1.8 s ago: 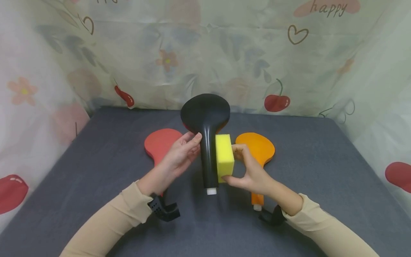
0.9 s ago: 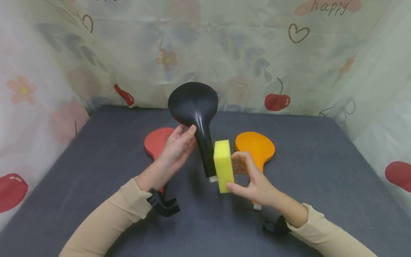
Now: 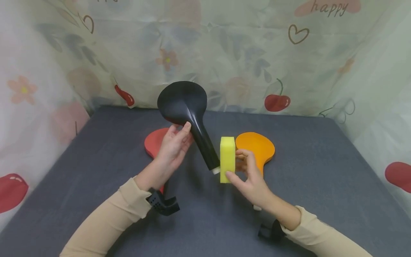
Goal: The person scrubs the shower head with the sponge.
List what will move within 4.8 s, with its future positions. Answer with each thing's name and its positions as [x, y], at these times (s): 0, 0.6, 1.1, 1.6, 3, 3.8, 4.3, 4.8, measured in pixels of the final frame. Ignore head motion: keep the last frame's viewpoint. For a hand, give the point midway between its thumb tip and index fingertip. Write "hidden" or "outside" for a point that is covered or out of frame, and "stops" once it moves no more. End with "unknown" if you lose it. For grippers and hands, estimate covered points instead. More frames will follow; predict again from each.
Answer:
black shower head: [190, 114] [191, 111] [184, 109] [182, 110] [181, 113] [196, 124] [207, 137] [210, 146]
yellow sponge: [227, 159] [219, 172] [225, 168] [236, 155] [241, 151] [247, 146] [258, 141] [261, 140]
left hand: [190, 121] [189, 117] [185, 116] [183, 117] [183, 119] [196, 128] [205, 144] [208, 152]
right hand: [230, 162] [221, 163] [226, 164] [237, 160] [241, 155] [249, 150] [257, 144] [261, 142]

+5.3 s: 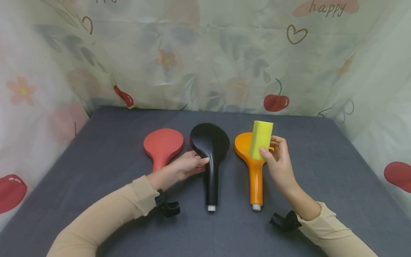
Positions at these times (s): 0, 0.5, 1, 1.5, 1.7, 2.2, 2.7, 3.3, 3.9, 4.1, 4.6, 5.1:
black shower head: [211, 151] [210, 152] [210, 152] [209, 153] [209, 153] [208, 153] [208, 152] [198, 144] stops
yellow sponge: [261, 139] [261, 139] [265, 135] [267, 134] [267, 134] [268, 134] [270, 133] [283, 129] [290, 128] stops
orange shower head: [254, 161] [254, 161] [254, 161] [254, 161] [254, 161] [254, 161] [254, 161] [254, 161] [254, 161] [254, 161] [252, 156] [250, 152]
left hand: [209, 156] [208, 158] [208, 158] [208, 158] [206, 158] [203, 156] [201, 154] [227, 153] [248, 167] [253, 173] [253, 174] [250, 172]
right hand: [261, 142] [262, 141] [265, 138] [267, 138] [268, 138] [268, 137] [270, 137] [282, 133] [290, 131] stops

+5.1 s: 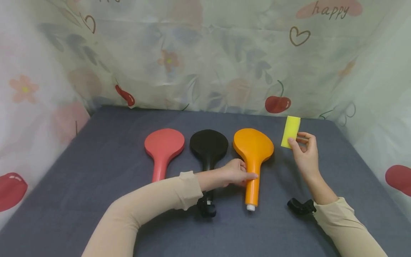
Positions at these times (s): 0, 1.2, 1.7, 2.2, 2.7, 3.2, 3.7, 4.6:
yellow sponge: [291, 132] [258, 128] [234, 138] [251, 124] [234, 133] [250, 118] [239, 127] [243, 116]
orange shower head: [253, 153] [222, 135] [218, 138] [222, 139] [219, 141] [224, 142] [223, 141] [227, 143]
left hand: [251, 174] [219, 161] [221, 165] [220, 166] [221, 166] [222, 169] [222, 168] [224, 171]
right hand: [290, 135] [262, 134] [238, 145] [253, 131] [237, 138] [253, 124] [242, 133] [246, 121]

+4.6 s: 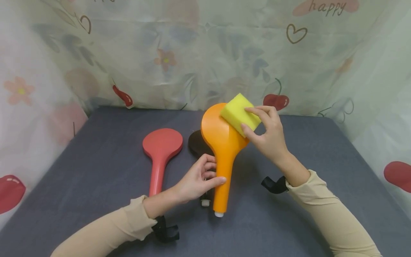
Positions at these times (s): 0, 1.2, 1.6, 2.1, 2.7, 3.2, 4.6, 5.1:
yellow sponge: [240, 115] [229, 114] [237, 109] [228, 117] [218, 136] [233, 121] [236, 137] [253, 123]
orange shower head: [225, 142] [227, 147] [228, 147] [227, 147] [222, 158] [222, 144] [216, 142] [220, 142]
left hand: [222, 170] [224, 173] [224, 174] [224, 173] [222, 169] [221, 169] [216, 162] [217, 163]
right hand: [243, 120] [234, 118] [239, 113] [230, 123] [220, 141] [233, 129] [240, 143] [254, 131]

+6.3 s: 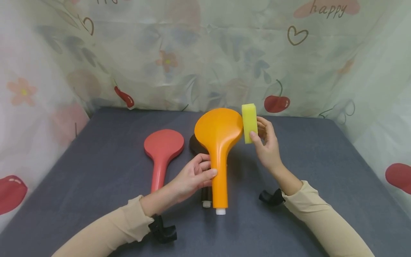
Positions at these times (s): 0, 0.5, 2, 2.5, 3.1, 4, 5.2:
yellow sponge: [249, 123] [252, 118] [258, 113] [250, 107] [234, 106] [225, 112] [210, 143]
orange shower head: [219, 142] [221, 142] [230, 147] [230, 147] [233, 151] [235, 155] [223, 175]
left hand: [216, 164] [217, 167] [220, 176] [221, 177] [224, 180] [225, 181] [223, 175]
right hand: [251, 126] [254, 120] [263, 113] [256, 104] [238, 103] [227, 110] [212, 151]

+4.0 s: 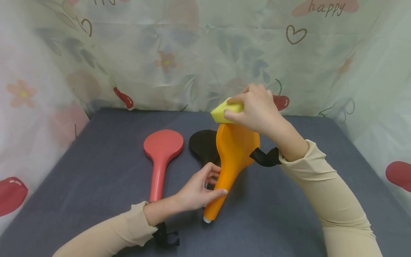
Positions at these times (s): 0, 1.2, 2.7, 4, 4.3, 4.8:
yellow sponge: [224, 111] [209, 143] [249, 125] [229, 133] [219, 140] [238, 120]
orange shower head: [234, 155] [222, 175] [216, 137] [217, 146] [217, 162] [222, 149]
left hand: [225, 181] [222, 175] [214, 160] [220, 167] [220, 167] [220, 173]
right hand: [226, 110] [211, 150] [251, 125] [233, 134] [224, 142] [237, 123]

